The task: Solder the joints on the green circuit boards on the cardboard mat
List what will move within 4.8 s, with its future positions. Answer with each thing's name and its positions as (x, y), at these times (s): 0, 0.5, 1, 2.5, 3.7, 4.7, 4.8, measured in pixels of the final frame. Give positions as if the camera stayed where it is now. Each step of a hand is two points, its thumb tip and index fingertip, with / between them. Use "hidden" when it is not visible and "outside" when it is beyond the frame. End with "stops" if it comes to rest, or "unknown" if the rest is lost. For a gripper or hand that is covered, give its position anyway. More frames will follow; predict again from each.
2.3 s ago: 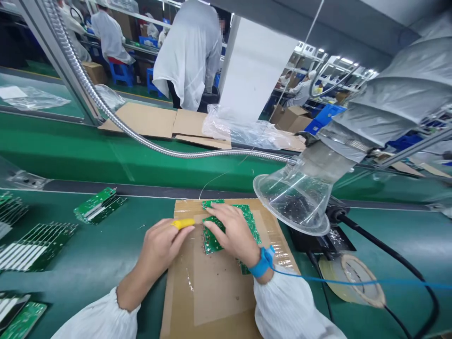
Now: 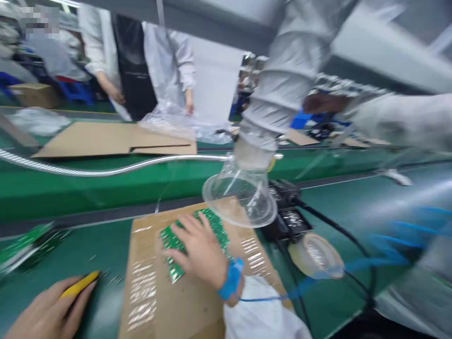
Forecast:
right hand: (164, 252)/(170, 228) (179, 270)/(169, 269) (165, 289)/(155, 286) (210, 306)/(207, 315) (220, 289)/(217, 295) (233, 285)/(225, 274) (232, 286)/(226, 274)

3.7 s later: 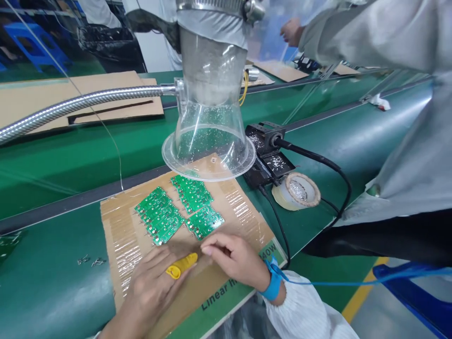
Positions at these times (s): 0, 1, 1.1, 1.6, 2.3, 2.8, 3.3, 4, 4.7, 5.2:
left hand: (187, 262)/(193, 264) (199, 245)/(196, 252) (194, 251)/(196, 250) (67, 279)/(67, 289) (85, 273)/(68, 301) (51, 291)/(26, 327) (34, 294)/(22, 317) (46, 263)/(35, 288) (47, 261)/(40, 280) (28, 271)/(19, 295)
right hand: (205, 247)/(203, 253) (219, 239)/(210, 232) (219, 240)/(211, 232) (218, 242)/(210, 231) (178, 267)/(165, 266) (177, 268)/(166, 270) (179, 268)/(168, 270) (182, 272)/(170, 273) (182, 270)/(169, 273) (181, 269)/(167, 269)

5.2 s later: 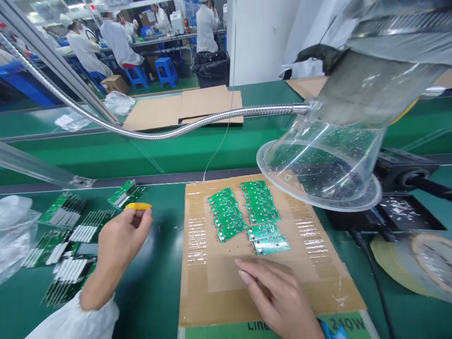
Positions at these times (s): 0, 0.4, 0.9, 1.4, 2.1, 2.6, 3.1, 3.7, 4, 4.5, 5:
small green circuit board: (266, 218) (266, 218) (266, 218) (266, 218) (266, 218) (264, 225) (263, 226) (262, 227) stops
left hand: (148, 212)/(141, 224) (235, 268)/(229, 275) (242, 268)/(241, 269) (241, 260)/(241, 263) (241, 261)/(246, 259) (240, 230)/(244, 237) (243, 237)/(244, 243) (247, 238)/(244, 242) (227, 245)/(232, 246) (152, 235)/(154, 233) (228, 256)/(226, 256)
right hand: (246, 270)/(234, 262) (238, 276)/(230, 269) (246, 255)/(248, 268) (250, 258)/(243, 251) (254, 254)/(249, 262) (261, 248)/(260, 232) (265, 246)/(260, 233) (265, 246)/(260, 233) (264, 249)/(260, 235) (274, 264)/(261, 255) unknown

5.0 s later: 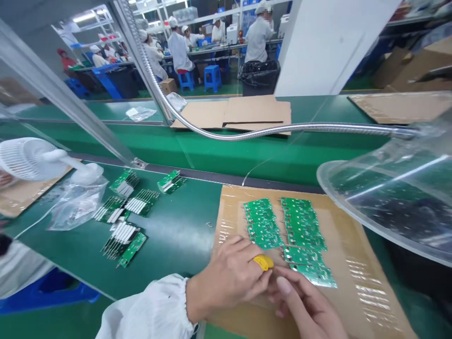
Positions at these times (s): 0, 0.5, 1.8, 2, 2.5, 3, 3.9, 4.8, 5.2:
left hand: (267, 268)/(265, 268) (274, 275)/(287, 285) (300, 279)/(295, 283) (294, 278)/(289, 281) (296, 273)/(312, 278) (284, 235)/(283, 239) (291, 244)/(282, 245) (199, 220)/(189, 227) (204, 225)/(201, 223)

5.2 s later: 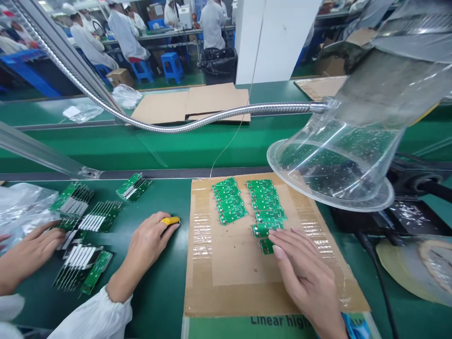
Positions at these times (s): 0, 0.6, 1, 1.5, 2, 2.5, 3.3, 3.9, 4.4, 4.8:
small green circuit board: (266, 201) (266, 201) (266, 201) (266, 201) (266, 201) (266, 202) (265, 208) stops
left hand: (177, 226)/(174, 225) (162, 226)/(150, 235) (162, 224)/(149, 235) (213, 246)/(210, 244) (245, 253)/(246, 249) (248, 223)/(250, 220) (256, 214)/(254, 217) (254, 214)/(255, 217) (204, 225)/(202, 228) (170, 218)/(165, 226)
right hand: (278, 249)/(268, 239) (273, 253)/(261, 244) (273, 255)/(261, 247) (237, 252)/(230, 236) (253, 243)/(248, 251) (266, 221)/(264, 209) (259, 228)/(264, 211) (259, 227)/(264, 211) (263, 226)/(266, 214) (274, 230)/(268, 223)

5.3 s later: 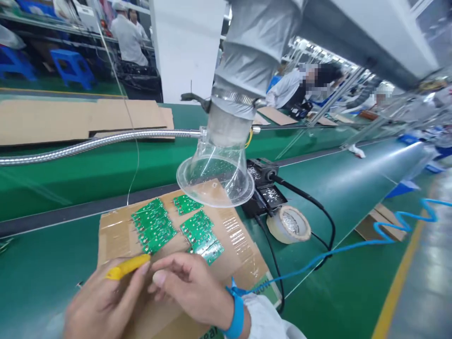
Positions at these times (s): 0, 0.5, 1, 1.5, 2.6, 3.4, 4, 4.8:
small green circuit board: (189, 207) (189, 207) (190, 213) (189, 218) (188, 214) stops
left hand: (137, 277)/(139, 270) (162, 279)/(175, 273) (171, 220)/(171, 218) (180, 221)/(181, 220) (53, 314)/(47, 321) (143, 263)/(146, 263) (155, 258)/(158, 256) (177, 212)/(174, 210)
right hand: (151, 275)/(148, 270) (175, 272)/(174, 289) (181, 226)/(182, 214) (183, 227)/(185, 213) (188, 224)/(187, 213) (151, 262)/(149, 265) (165, 245)/(163, 255) (180, 222)/(180, 198)

